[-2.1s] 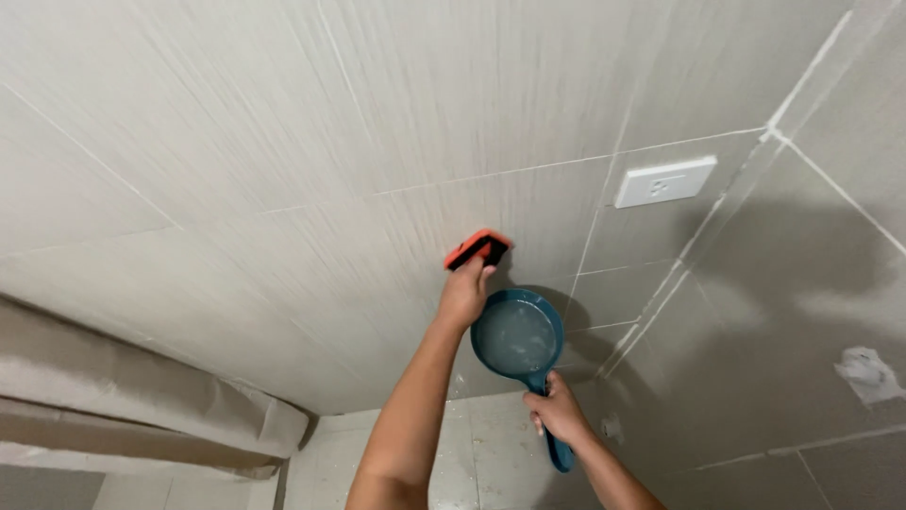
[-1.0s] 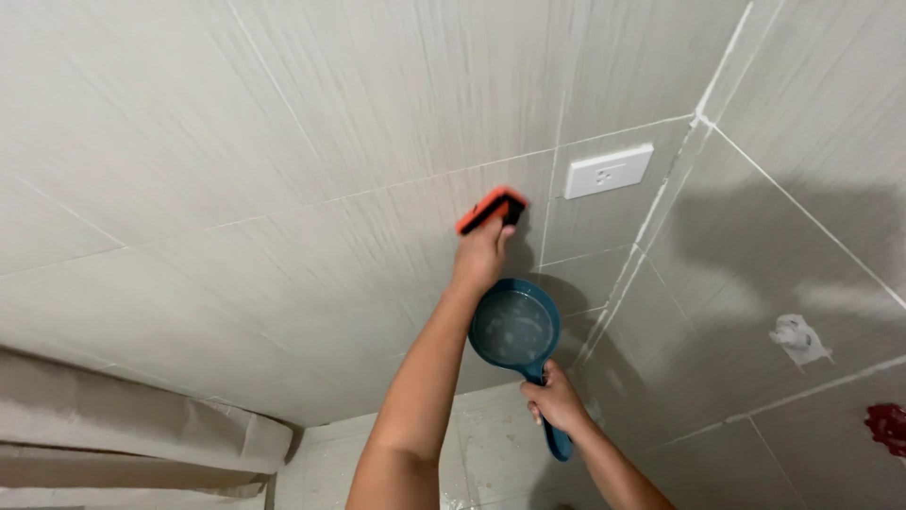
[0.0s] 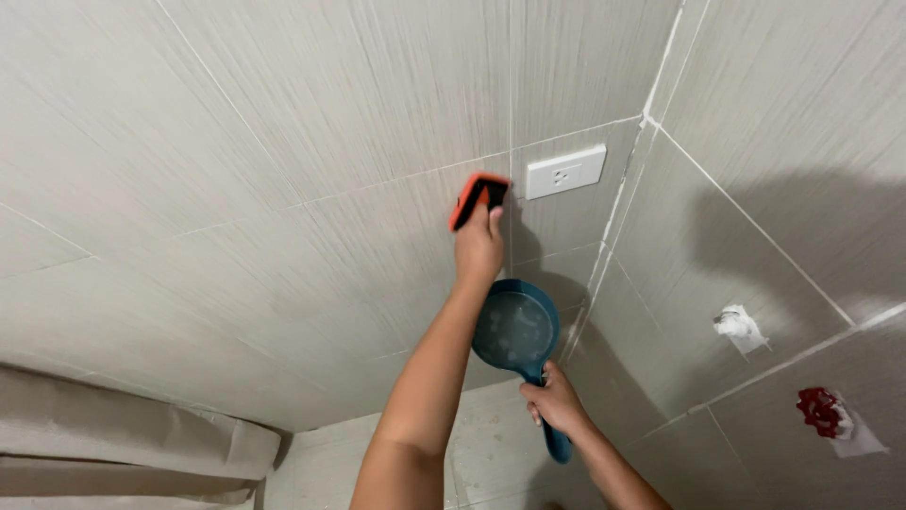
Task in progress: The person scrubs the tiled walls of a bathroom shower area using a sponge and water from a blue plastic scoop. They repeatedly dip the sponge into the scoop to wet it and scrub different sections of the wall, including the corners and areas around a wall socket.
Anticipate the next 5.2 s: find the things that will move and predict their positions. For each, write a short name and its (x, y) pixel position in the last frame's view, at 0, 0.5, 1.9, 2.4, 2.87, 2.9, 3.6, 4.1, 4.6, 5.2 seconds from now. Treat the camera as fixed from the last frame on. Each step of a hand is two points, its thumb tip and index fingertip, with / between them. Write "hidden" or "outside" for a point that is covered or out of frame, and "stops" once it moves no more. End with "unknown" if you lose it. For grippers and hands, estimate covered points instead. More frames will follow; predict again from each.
orange and black scrubbing sponge: (480, 200) (488, 188) (521, 328) (523, 299) (502, 242) (506, 249) (520, 224) (549, 228) (576, 229) (571, 218)
blue plastic water scoop: (514, 327) (516, 328) (510, 341) (516, 334) (520, 317) (521, 318) (542, 325) (560, 319) (560, 327) (572, 330)
left hand: (496, 211)/(493, 213) (503, 203)/(498, 194) (534, 336)/(525, 333) (525, 306)/(522, 305) (515, 261)/(515, 254) (519, 267)/(519, 261) (536, 244)/(535, 240) (564, 245)/(566, 242) (584, 247)/(591, 246) (592, 234)/(591, 231)
right hand: (522, 386)/(530, 382) (528, 387)/(538, 382) (523, 399)/(532, 395) (521, 394)/(527, 383) (529, 374)/(533, 363) (531, 374)/(533, 363) (551, 384)/(556, 374) (566, 377)/(569, 368) (569, 382)/(574, 373) (575, 389)/(580, 382)

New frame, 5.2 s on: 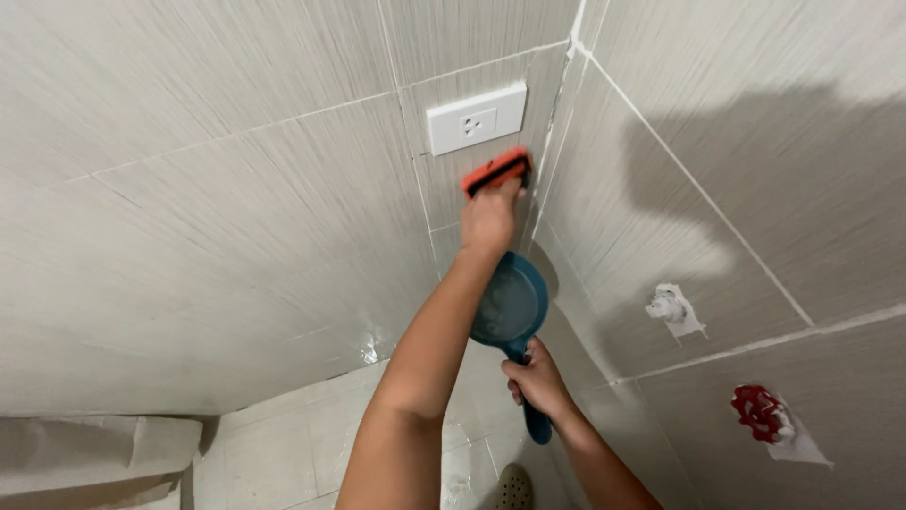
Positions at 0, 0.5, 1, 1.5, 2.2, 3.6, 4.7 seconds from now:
orange and black scrubbing sponge: (497, 173) (450, 239) (391, 313) (342, 349) (357, 340) (452, 239) (473, 218)
blue plastic water scoop: (501, 300) (502, 321) (452, 355) (397, 386) (411, 376) (481, 321) (499, 327)
left hand: (520, 193)/(520, 188) (469, 253)/(469, 246) (414, 329)/(398, 302) (357, 361)/(348, 340) (380, 362)/(381, 348) (461, 261)/(466, 247) (483, 241)/(489, 228)
right hand: (504, 365)/(511, 356) (504, 383)/(519, 380) (464, 423)/(479, 418) (413, 461)/(429, 433) (417, 469)/(450, 430) (491, 390)/(497, 382) (502, 394)/(508, 390)

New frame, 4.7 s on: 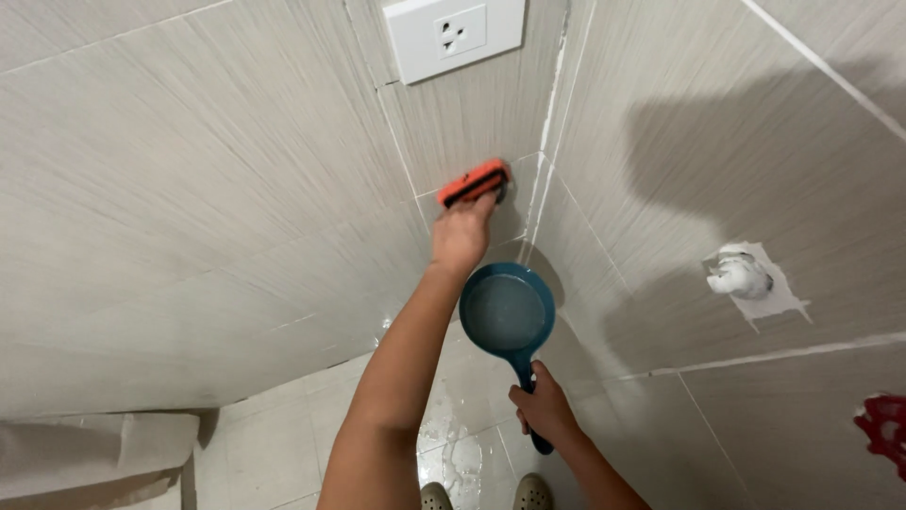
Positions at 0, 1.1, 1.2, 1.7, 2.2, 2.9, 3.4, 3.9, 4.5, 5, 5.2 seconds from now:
orange and black scrubbing sponge: (473, 186) (507, 185) (509, 173) (506, 210) (500, 233) (474, 219) (454, 243) (481, 252) (522, 208) (423, 256) (449, 291)
blue plastic water scoop: (507, 312) (516, 303) (517, 306) (517, 318) (518, 320) (514, 327) (513, 340) (520, 344) (530, 326) (506, 333) (495, 338)
left hand: (485, 212)/(492, 196) (517, 212)/(524, 201) (530, 197)/(527, 187) (519, 231)/(525, 220) (509, 248)/(514, 251) (493, 241)/(491, 231) (468, 265)/(467, 258) (491, 271)/(498, 265) (526, 230)/(544, 211) (441, 272)/(438, 264) (454, 307)/(453, 298)
right hand: (512, 390)/(518, 385) (519, 381)/(532, 380) (520, 384)/(535, 384) (522, 393)/(531, 390) (524, 389)/(532, 387) (520, 394)/(529, 395) (520, 409)/(526, 403) (525, 414)/(533, 408) (532, 395)/(541, 392) (511, 414)/(519, 409) (501, 422)/(511, 418)

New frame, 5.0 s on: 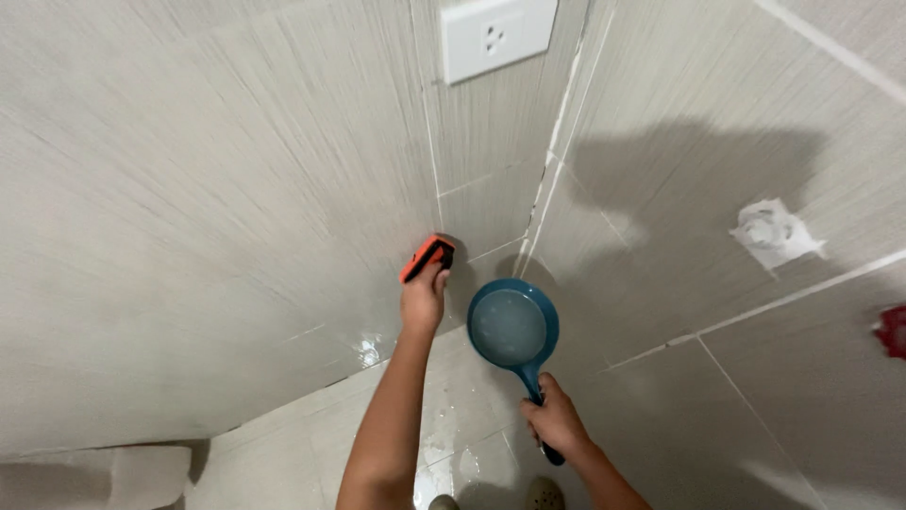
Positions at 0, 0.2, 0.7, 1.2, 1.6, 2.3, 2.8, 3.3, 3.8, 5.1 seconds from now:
orange and black scrubbing sponge: (428, 258) (457, 287) (479, 335) (454, 323) (399, 231) (417, 251) (418, 274) (442, 273) (384, 250) (401, 233)
blue plastic water scoop: (512, 326) (503, 330) (467, 346) (463, 321) (465, 315) (479, 315) (495, 333) (500, 341) (500, 336) (472, 325)
left hand: (446, 272)/(441, 265) (464, 302)/(461, 295) (487, 343)/(480, 336) (458, 309)/(456, 308) (419, 252)/(418, 244) (426, 273)/(433, 268) (424, 292)/(433, 288) (444, 296)/(459, 271) (398, 270)/(397, 260) (414, 260)/(422, 241)
right hand: (523, 402)/(530, 396) (515, 410)/(525, 405) (493, 425)/(499, 417) (484, 399)/(487, 388) (489, 391)/(494, 382) (502, 385)/(505, 381) (515, 402)/(522, 393) (514, 410)/(524, 408) (509, 408)/(522, 407) (488, 410)/(497, 400)

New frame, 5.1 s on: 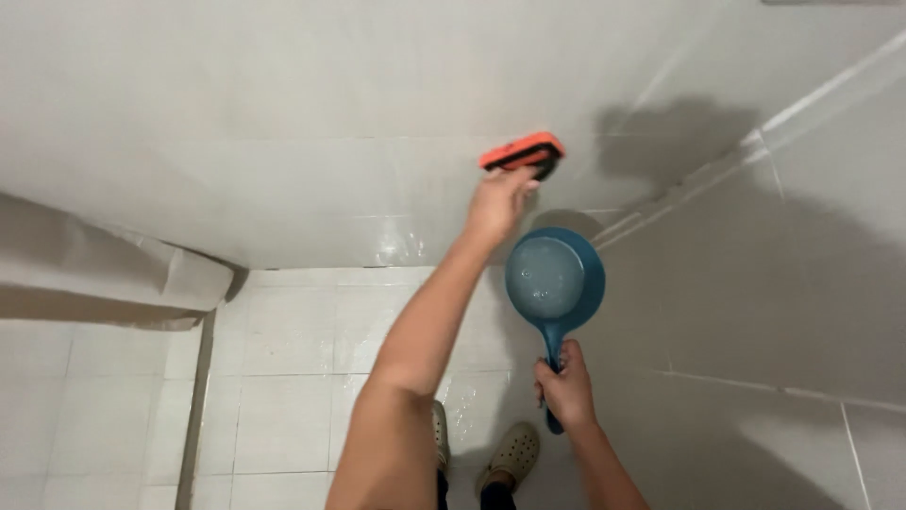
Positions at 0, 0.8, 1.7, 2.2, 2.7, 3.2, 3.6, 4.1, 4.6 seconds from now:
orange and black scrubbing sponge: (522, 156) (406, 148) (428, 219) (449, 216) (472, 212) (444, 239) (472, 311) (436, 320) (415, 328)
blue plastic water scoop: (555, 279) (514, 279) (509, 284) (531, 285) (530, 287) (512, 305) (476, 322) (423, 329) (410, 341)
left hand: (523, 189)/(541, 173) (403, 178)/(412, 168) (431, 238)/(433, 236) (447, 237)/(456, 229) (477, 234)/(488, 220) (451, 261)/(456, 250) (482, 328)/(482, 311) (448, 330)/(448, 316) (431, 334)/(422, 320)
right hand: (540, 364)/(551, 359) (507, 362)/(519, 362) (499, 357)/(507, 357) (520, 359)/(528, 358) (518, 362)/(528, 362) (512, 387)/(519, 387) (489, 410)/(495, 389) (451, 428)/(460, 395) (455, 427)/(454, 419)

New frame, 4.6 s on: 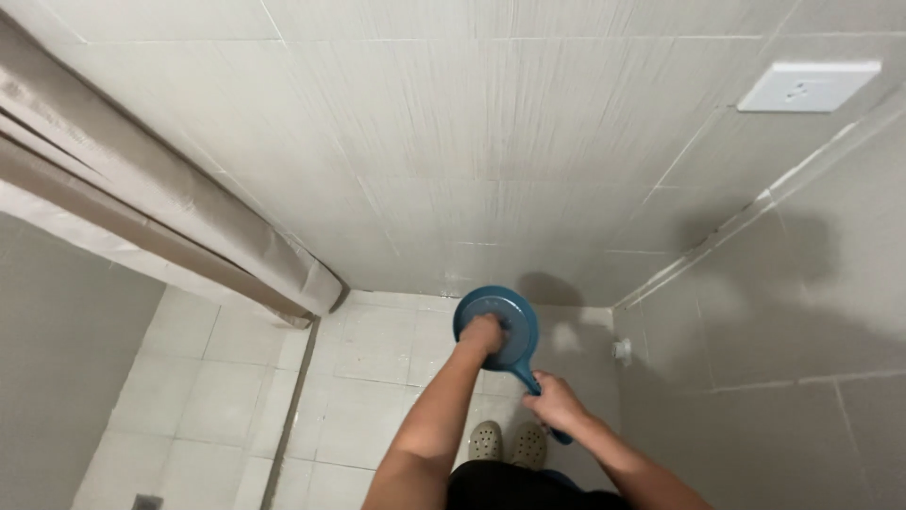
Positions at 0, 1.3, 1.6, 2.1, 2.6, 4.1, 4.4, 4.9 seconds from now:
orange and black scrubbing sponge: (494, 329) (480, 210) (476, 209) (481, 210) (478, 221) (463, 235) (477, 243) (464, 289)
blue plastic water scoop: (495, 329) (489, 275) (499, 274) (507, 277) (509, 282) (506, 305) (492, 295) (461, 293)
left hand: (507, 334)/(499, 325) (487, 226)/(487, 223) (480, 226)/(482, 229) (488, 230)/(492, 224) (481, 241)/(488, 237) (463, 256)/(469, 251) (481, 260)/(485, 256) (474, 296)/(472, 299)
right hand: (525, 397)/(524, 392) (499, 333)/(507, 322) (509, 331)/(513, 325) (517, 335)/(524, 333) (519, 336)/(522, 331) (511, 357)/(516, 358) (499, 347)/(503, 346) (472, 349)/(478, 343)

